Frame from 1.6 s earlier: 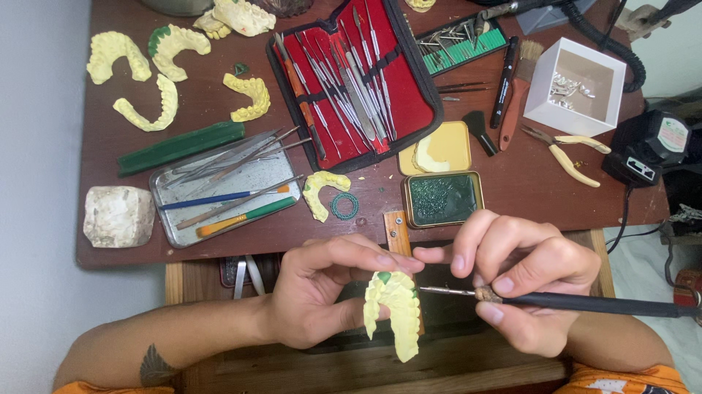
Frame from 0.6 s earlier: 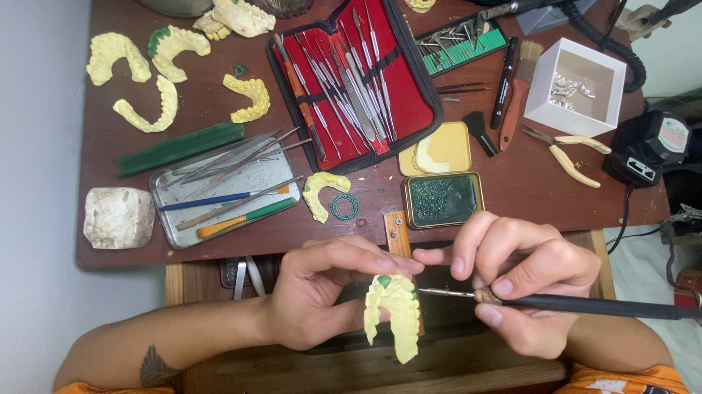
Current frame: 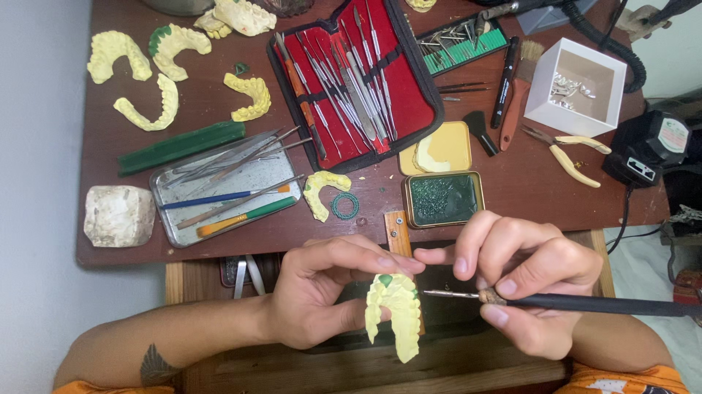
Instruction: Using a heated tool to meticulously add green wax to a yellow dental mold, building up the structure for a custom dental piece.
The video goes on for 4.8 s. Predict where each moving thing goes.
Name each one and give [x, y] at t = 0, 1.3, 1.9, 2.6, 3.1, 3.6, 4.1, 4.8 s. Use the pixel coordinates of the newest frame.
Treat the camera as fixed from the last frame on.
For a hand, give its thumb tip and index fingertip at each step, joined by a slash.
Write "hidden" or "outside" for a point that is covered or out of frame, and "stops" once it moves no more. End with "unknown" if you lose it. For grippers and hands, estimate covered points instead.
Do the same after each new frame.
yellow dental mold with two green wax spots: [397, 303] [397, 303] [397, 303] [394, 296] [398, 284] [387, 246] [394, 240] [393, 233]
black electric wax pen: [565, 302] [565, 301] [565, 300] [580, 294] [572, 209] [554, 216] [549, 213] [548, 210]
left hand: [386, 314]/[390, 271] [386, 315]/[390, 271] [387, 314]/[389, 271] [379, 305]/[387, 273] [386, 300]/[383, 262] [376, 265]/[378, 219] [368, 257]/[381, 210] [364, 252]/[377, 207]
right hand: [494, 304]/[512, 294] [494, 302]/[512, 293] [495, 302]/[511, 292] [516, 292]/[535, 278] [504, 192]/[527, 187] [488, 192]/[507, 195] stops

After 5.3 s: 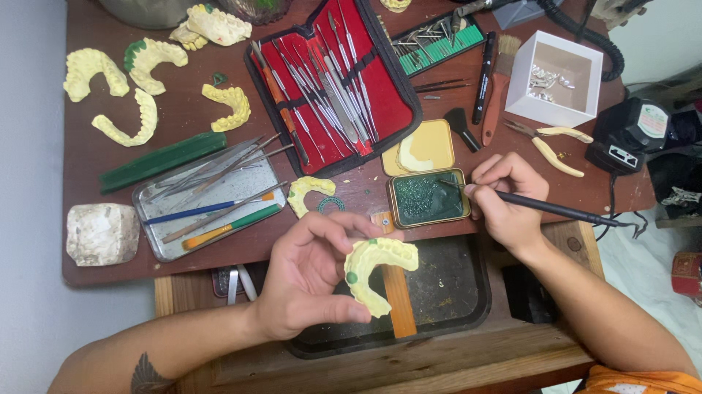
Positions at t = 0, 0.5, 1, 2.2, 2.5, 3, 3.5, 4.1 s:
left hand: [365, 317]/[345, 252] [363, 323]/[345, 256] [358, 301]/[347, 248] [366, 282]/[352, 244] [360, 276]/[359, 228] [371, 286]/[364, 241] stops

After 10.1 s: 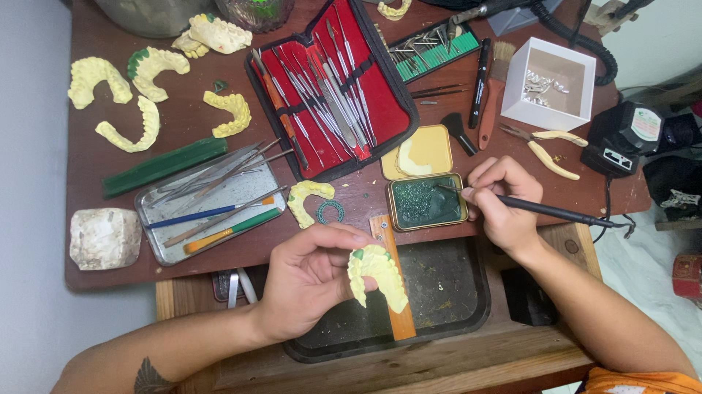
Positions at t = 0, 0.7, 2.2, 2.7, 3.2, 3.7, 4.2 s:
yellow dental mold with two green wax spots: [380, 268] [379, 269] [376, 277] [374, 289] [370, 298] stops
black electric wax pen: [529, 206] [528, 206] [516, 283] [518, 286] [507, 297] [500, 305] [500, 305]
left hand: [372, 289]/[364, 247] [372, 288]/[364, 246] [367, 296]/[360, 254] [367, 306]/[357, 265] [368, 324]/[344, 283] [369, 327]/[339, 286] [370, 326]/[341, 287]
right hand: [466, 188]/[482, 195] [467, 188]/[481, 195] [457, 285]/[471, 270] [457, 291]/[471, 277] [453, 295]/[466, 285] [439, 302]/[459, 293] [439, 303]/[457, 294]

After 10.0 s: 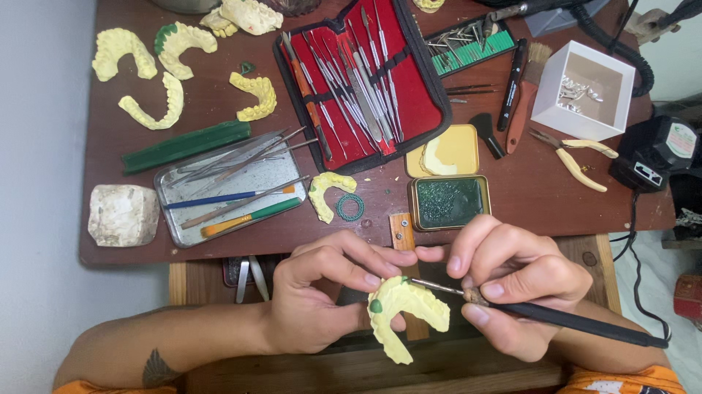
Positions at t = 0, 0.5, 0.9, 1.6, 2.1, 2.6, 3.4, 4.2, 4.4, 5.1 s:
yellow dental mold with two green wax spots: [398, 302] [398, 303] [399, 302] [396, 289] [395, 291] [397, 284] [398, 258] [399, 275] [399, 276] [398, 270]
black electric wax pen: [539, 313] [540, 312] [541, 311] [553, 314] [585, 301] [579, 238] [553, 223] stops
left hand: [399, 326]/[373, 288] [398, 327]/[373, 289] [398, 329]/[373, 288] [400, 311]/[379, 284] [395, 303]/[381, 286] [394, 303]/[385, 267] [391, 275]/[396, 234] [390, 279]/[387, 269] [390, 284]/[387, 271] [394, 287]/[383, 256]
right hand: [475, 304]/[497, 297] [474, 302]/[497, 296] [486, 307]/[501, 296] [504, 309]/[522, 295] [529, 291]/[555, 281] [516, 215]/[540, 212] [488, 198]/[507, 203] stops

